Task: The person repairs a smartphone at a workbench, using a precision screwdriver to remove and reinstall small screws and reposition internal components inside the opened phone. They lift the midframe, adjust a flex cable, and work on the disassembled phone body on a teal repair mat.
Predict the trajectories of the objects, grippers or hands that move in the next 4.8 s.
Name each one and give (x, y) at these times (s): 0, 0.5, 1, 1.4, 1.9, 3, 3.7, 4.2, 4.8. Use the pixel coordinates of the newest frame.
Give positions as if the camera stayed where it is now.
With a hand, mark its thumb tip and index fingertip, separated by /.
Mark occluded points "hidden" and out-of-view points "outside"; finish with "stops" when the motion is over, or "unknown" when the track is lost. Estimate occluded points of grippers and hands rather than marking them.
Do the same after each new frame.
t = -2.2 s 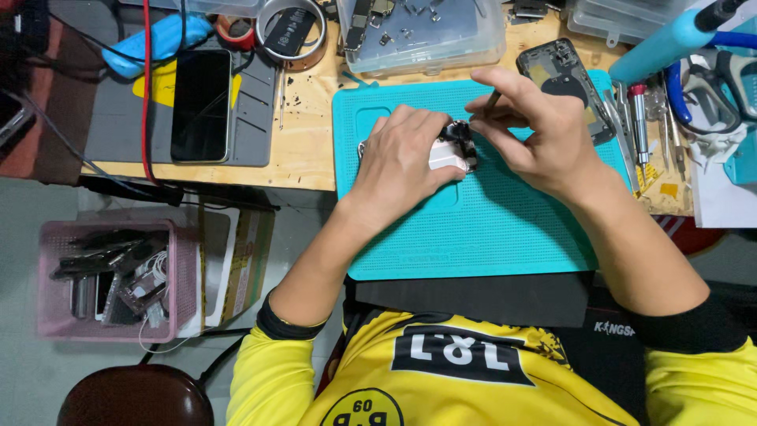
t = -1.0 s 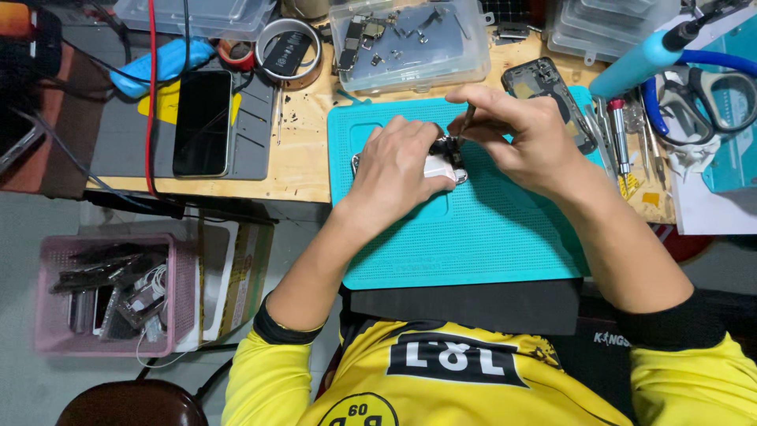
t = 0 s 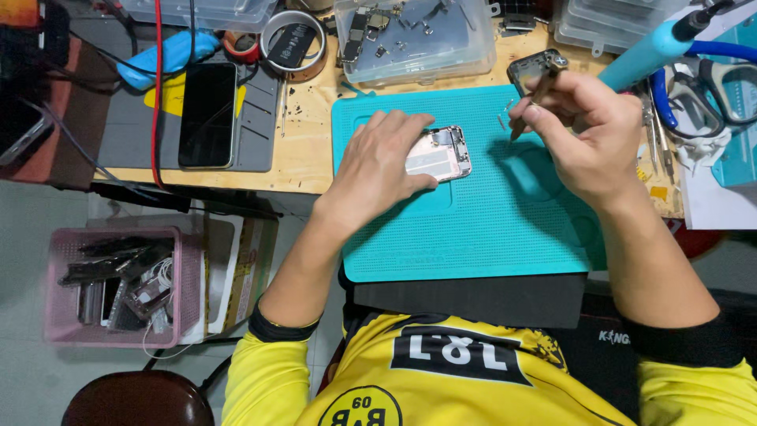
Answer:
brass precision screwdriver: (536, 97) (533, 99) (514, 94) (509, 93) (518, 86) outside (519, 45) (539, 61) (544, 94)
phone logic board: (369, 21) (369, 21) (369, 21) (369, 21) (374, 18) outside (434, 24) (439, 47) (427, 88)
small black antenna flex part: hidden hidden hidden hidden hidden hidden (468, 97) (487, 110) hidden
left hand: (430, 185)/(429, 124) (434, 184)/(438, 149) (376, 63)/(353, 29) (368, 44)/(349, 14) (367, 31)/outside (371, 19)/(360, 16) (416, 92)/(418, 81) (445, 114)/(431, 48) (440, 122)/(435, 121)
right hand: (532, 107)/(533, 93) (529, 107)/(526, 102) (516, 103)/(513, 100) (511, 102)/(508, 98) (502, 95)/(511, 86) (390, 4)/outside (454, 55)/(456, 52) (469, 75)/(472, 77) (475, 111)/(476, 94)

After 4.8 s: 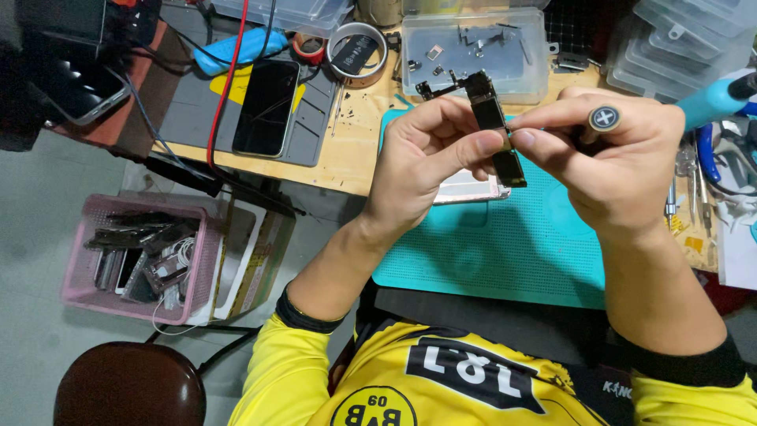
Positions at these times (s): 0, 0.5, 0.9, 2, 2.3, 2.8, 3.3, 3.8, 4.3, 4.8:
brass precision screwdriver: (595, 130) (605, 150) (611, 173) (573, 167) (599, 163) (695, 144) (682, 79) (708, 82) outside (595, 170)
phone logic board: (486, 109) (487, 129) (490, 125) (495, 133) (494, 132) (458, 108) (434, 50) (437, 69) stops
small black antenna flex part: hidden hidden hidden (527, 188) (524, 177) (573, 181) (553, 133) (556, 130) (538, 142) (530, 138)
left hand: (488, 143)/(483, 142) (488, 157)/(494, 145) (496, 152)/(488, 139) (496, 154)/(494, 139) (496, 147)/(491, 133) (464, 114)/(456, 104) (444, 54)/(429, 45) (542, 145)/(555, 117) (529, 154)/(533, 133) (510, 154)/(523, 125)
right hand: (523, 138)/(526, 122) (532, 148)/(535, 133) (521, 134)/(530, 125) (525, 143)/(531, 137) (532, 129)/(538, 127) (598, 112)/(599, 118) (599, 75)/(597, 72) (630, 80)/(623, 79) (657, 89)/(694, 65) (560, 140)/(559, 120)

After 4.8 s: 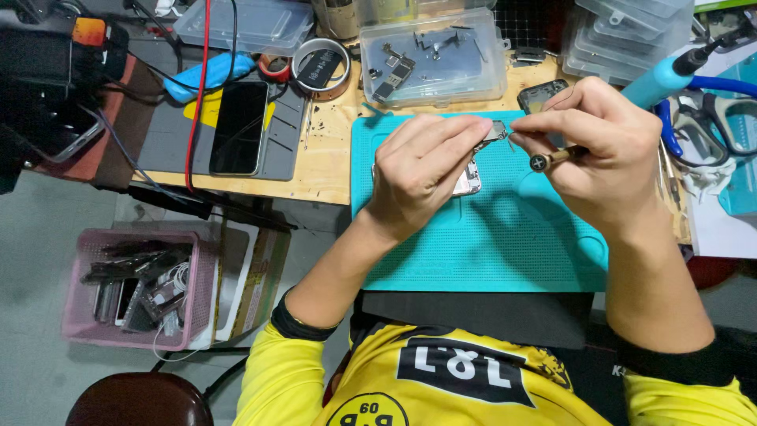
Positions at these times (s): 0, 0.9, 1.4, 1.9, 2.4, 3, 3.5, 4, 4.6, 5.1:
brass precision screwdriver: (561, 156) (593, 157) (598, 164) (591, 175) (585, 193) (571, 207) (580, 191) (586, 174) (565, 204) (541, 229)
small black antenna flex part: (494, 131) (496, 155) (500, 163) (499, 163) (497, 161) (484, 151) (490, 160) (492, 152) stops
left hand: (478, 149)/(485, 119) (484, 164)/(490, 146) (483, 170)/(491, 153) (479, 169)/(487, 150) (485, 168)/(484, 156) (471, 159)/(472, 145) (489, 168)/(484, 154) (476, 167)/(480, 150) (472, 176)/(483, 149) (478, 167)/(473, 152)
right hand: (525, 130)/(520, 112) (529, 147)/(536, 136) (532, 151)/(538, 139) (525, 155)/(535, 140) (526, 163)/(536, 149) (517, 168)/(522, 157) (531, 147)/(541, 139) (538, 140)/(547, 127) (507, 171)/(517, 140) (509, 173)/(510, 160)

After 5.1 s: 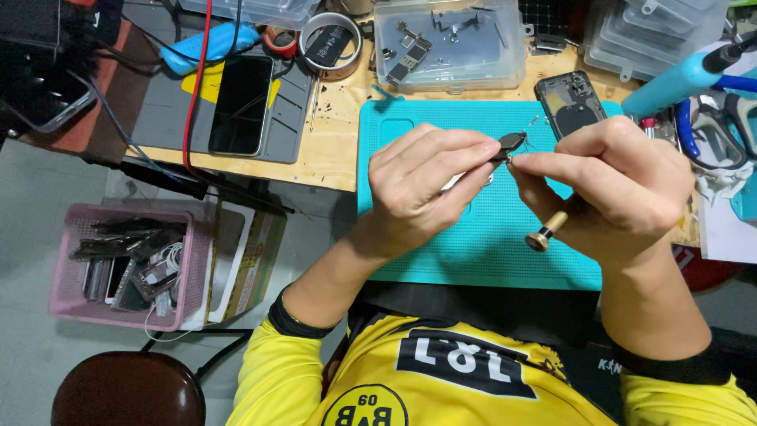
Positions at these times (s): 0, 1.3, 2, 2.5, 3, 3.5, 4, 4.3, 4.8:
brass precision screwdriver: (552, 226) (559, 155) (535, 136) (530, 135) (549, 146) (530, 182) (551, 161) (533, 174) (539, 176)
small black antenna flex part: (509, 146) (494, 126) (482, 115) (481, 112) (490, 123) (489, 143) (490, 121) (482, 130) (487, 134)
left hand: (491, 159)/(489, 144) (493, 144)/(480, 128) (478, 127)/(465, 123) (478, 121)/(464, 121) (476, 132)/(476, 123) (479, 145)/(479, 141) (491, 153)/(491, 114) (483, 153)/(481, 114) (486, 153)/(484, 114)
right hand: (522, 167)/(526, 154) (509, 131)/(525, 129) (498, 123)/(507, 131) (491, 122)/(503, 134) (533, 132)/(511, 85) (514, 156)/(497, 137) (512, 121)/(519, 118) (499, 149)/(510, 133) (511, 133)/(519, 131)

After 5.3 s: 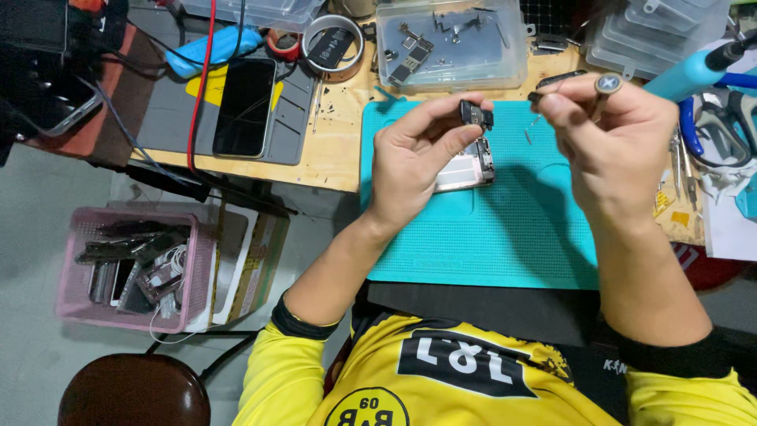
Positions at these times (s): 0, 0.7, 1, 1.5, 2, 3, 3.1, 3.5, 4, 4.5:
brass precision screwdriver: (601, 101) (595, 46) (583, 67) (540, 128) (479, 82) (516, 23) (523, 39) (575, 72) (593, 87) (607, 99)
small black antenna flex part: (475, 115) (481, 98) (492, 109) (489, 121) (443, 65) (464, 34) (470, 49) (513, 88) (503, 98) (514, 118)
left hand: (471, 133)/(474, 103) (477, 110)/(485, 84) (488, 127)/(494, 91) (488, 143)/(494, 107) (445, 77)/(451, 56) (447, 42)/(449, 30) (457, 52)/(462, 37) (497, 105)/(502, 64) (485, 108)/(489, 87) (494, 129)/(499, 111)
right hand: (551, 99)/(551, 100) (617, 58)/(609, 41) (558, 78)/(556, 85) (527, 135)/(506, 108) (479, 85)/(462, 67) (486, 25)/(477, 25) (489, 46)/(486, 48) (528, 96)/(527, 84) (535, 120)/(540, 92) (540, 137)/(551, 113)

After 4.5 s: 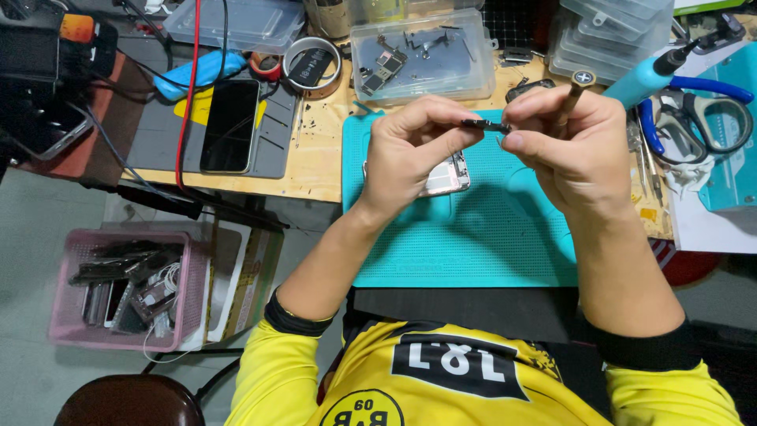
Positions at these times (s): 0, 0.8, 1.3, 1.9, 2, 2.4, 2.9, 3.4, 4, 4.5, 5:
brass precision screwdriver: (570, 104) (562, 105) (536, 122) (546, 151) (542, 151) (546, 139) (542, 143) (539, 144) (451, 192) (445, 196) (440, 194)
rose-gold phone housing: (439, 176) (439, 176) (439, 176) (446, 161) (447, 151) (432, 163) (427, 164) (427, 163) (435, 182) stops
small black antenna flex part: (486, 125) (493, 120) (501, 114) (503, 142) (501, 140) (504, 134) (500, 141) (496, 140) (441, 146) stops
left hand: (469, 137)/(471, 119) (468, 135)/(481, 142) (457, 144)/(443, 118) (440, 175)/(433, 129) (449, 149)/(442, 114) (429, 123)/(436, 108) (422, 124)/(434, 115) (418, 134)/(433, 111) (426, 142)/(445, 115) (419, 144)/(448, 121) (422, 145)/(451, 120)
right hand: (512, 142)/(520, 119) (504, 119)/(518, 102) (516, 120)/(518, 113) (514, 149)/(521, 143) (513, 145)/(521, 137) (516, 139)/(528, 138) (516, 146)/(526, 145) (512, 146)/(522, 145) (463, 172)/(458, 158) (459, 175)/(451, 162) (452, 168)/(448, 158)

